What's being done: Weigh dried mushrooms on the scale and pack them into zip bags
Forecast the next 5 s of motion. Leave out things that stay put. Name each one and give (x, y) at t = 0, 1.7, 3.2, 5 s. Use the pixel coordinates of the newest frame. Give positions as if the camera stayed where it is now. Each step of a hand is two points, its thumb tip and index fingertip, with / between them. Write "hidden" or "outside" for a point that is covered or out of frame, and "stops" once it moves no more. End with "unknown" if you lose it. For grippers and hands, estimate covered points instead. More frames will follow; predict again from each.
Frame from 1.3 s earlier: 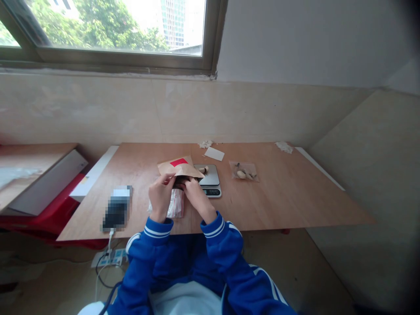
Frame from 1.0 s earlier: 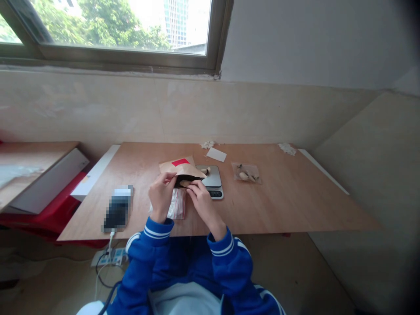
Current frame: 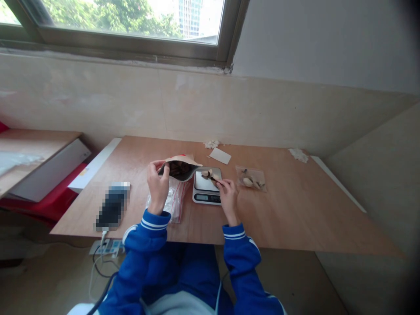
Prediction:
left hand: (167, 165)/(165, 164) (169, 185)/(173, 181) (162, 172)/(163, 170) (175, 190)/(175, 188)
right hand: (219, 183)/(217, 181) (176, 181)/(173, 174) (210, 200)/(202, 193) unknown

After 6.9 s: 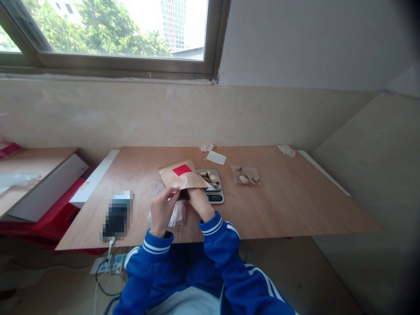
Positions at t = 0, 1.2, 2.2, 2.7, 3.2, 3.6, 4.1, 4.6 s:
kraft paper pouch with red label: (182, 176) (170, 154) stops
dark round dried mushroom cap: (202, 183) (202, 183) (202, 183) (202, 183) (202, 183) (202, 183) (197, 182) (189, 182)
small curved dried mushroom piece: hidden hidden hidden hidden hidden hidden (214, 176) (220, 182)
left hand: (179, 191)/(179, 190) (161, 160)/(150, 154) (178, 204)/(176, 209) (193, 208)/(192, 213) (183, 204)/(180, 212) stops
right hand: (186, 190)/(178, 182) (219, 168)/(222, 166) (225, 206)/(221, 206) (194, 207)/(190, 206) (212, 184)/(209, 181) (208, 183)/(207, 179) (215, 178)/(216, 177) (223, 185)/(221, 180)

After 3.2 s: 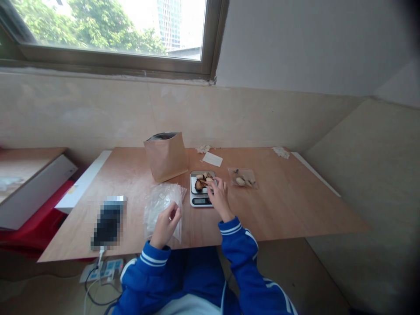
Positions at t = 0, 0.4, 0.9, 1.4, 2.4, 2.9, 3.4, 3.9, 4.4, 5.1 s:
clear zip bag: hidden hidden hidden hidden hidden hidden (169, 213) (176, 214) (178, 197) (184, 195)
dark round dried mushroom cap: (199, 186) (199, 186) (194, 185) (186, 185) (198, 186) (198, 189) (200, 186) stops
small curved dried mushroom piece: hidden hidden (211, 178) (218, 185) (231, 199) stops
left hand: (180, 209)/(177, 217) (176, 210)/(174, 218) (178, 211)/(175, 220) (178, 210)/(175, 218) (174, 211)/(172, 220) (177, 211)/(174, 219) (179, 211)/(177, 218) (173, 209)/(173, 216) (172, 191)/(170, 199) (181, 187)/(180, 194)
right hand: (209, 187)/(206, 184) (205, 186)/(204, 182) (213, 181)/(213, 179) (220, 187)/(218, 183) (200, 188)/(195, 181) (205, 188)/(199, 186) (187, 203)/(183, 201) (190, 206)/(189, 212) (218, 183)/(216, 178) (211, 183)/(212, 180)

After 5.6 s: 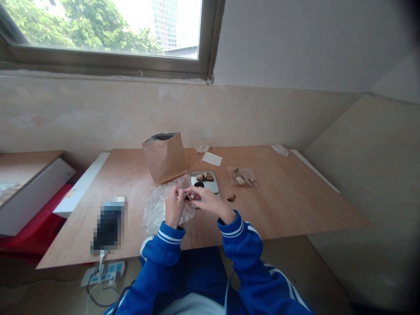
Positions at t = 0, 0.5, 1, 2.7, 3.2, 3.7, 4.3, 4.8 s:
clear zip bag: (184, 199) (184, 197) (183, 198) hidden (189, 199) (189, 197) (190, 197) (183, 191)
pale dried mushroom: (192, 198) (185, 200) (184, 200) hidden hidden hidden hidden hidden
dark round dried mushroom cap: (199, 185) (199, 187) (202, 184) hidden hidden (190, 192) (190, 192) (178, 188)
cream and brown dried mushroom piece: (200, 177) (200, 177) hidden (200, 170) (186, 184) hidden hidden hidden
brown dried mushroom slice: (209, 177) (209, 177) (209, 177) (209, 177) (209, 177) (208, 179) (191, 171) hidden
right hand: (191, 201)/(181, 193) (199, 187)/(198, 181) (197, 185)/(203, 179) (197, 171)/(196, 168) (183, 183)/(182, 183) (209, 180)/(206, 177) (192, 172)/(187, 170) (191, 192)/(194, 178)

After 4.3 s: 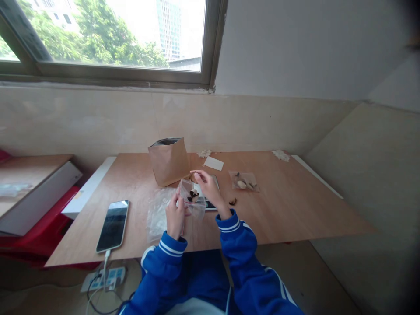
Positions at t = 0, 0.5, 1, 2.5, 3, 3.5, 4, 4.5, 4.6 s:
clear zip bag: (192, 199) (185, 193) (199, 198) (198, 212) stops
pale dried mushroom: hidden hidden (208, 207) (209, 217) stops
dark round dried mushroom cap: (192, 194) (181, 189) hidden hidden hidden hidden hidden hidden hidden
left hand: (183, 196)/(182, 189) (174, 193)/(175, 198) (177, 193)/(176, 190) (182, 202)/(183, 203) (184, 203)/(185, 203) (186, 202)/(185, 205) (188, 205)/(187, 205) stops
right hand: (195, 174)/(190, 173) (194, 193)/(197, 180) (214, 189)/(203, 192) (218, 201)/(216, 201) (216, 201)/(215, 201) (216, 201)/(215, 201) (214, 201)/(214, 202) (215, 202)/(214, 202) (216, 203)/(215, 199)

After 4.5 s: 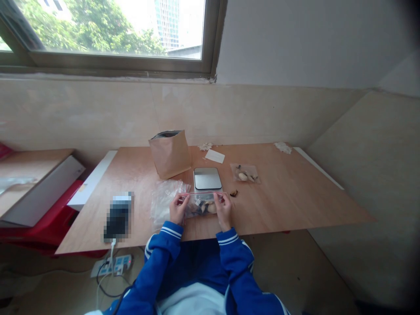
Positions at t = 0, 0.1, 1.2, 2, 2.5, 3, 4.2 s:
left hand: (190, 197)/(189, 196) (190, 197)/(190, 196) (197, 203)/(198, 203) (194, 202)/(197, 202) (191, 199)/(194, 199) stops
right hand: (217, 194)/(216, 194) (218, 195)/(217, 191) (203, 199)/(202, 203) (201, 198)/(200, 202) (199, 200)/(199, 201) (198, 196)/(196, 201) (200, 196)/(198, 201)

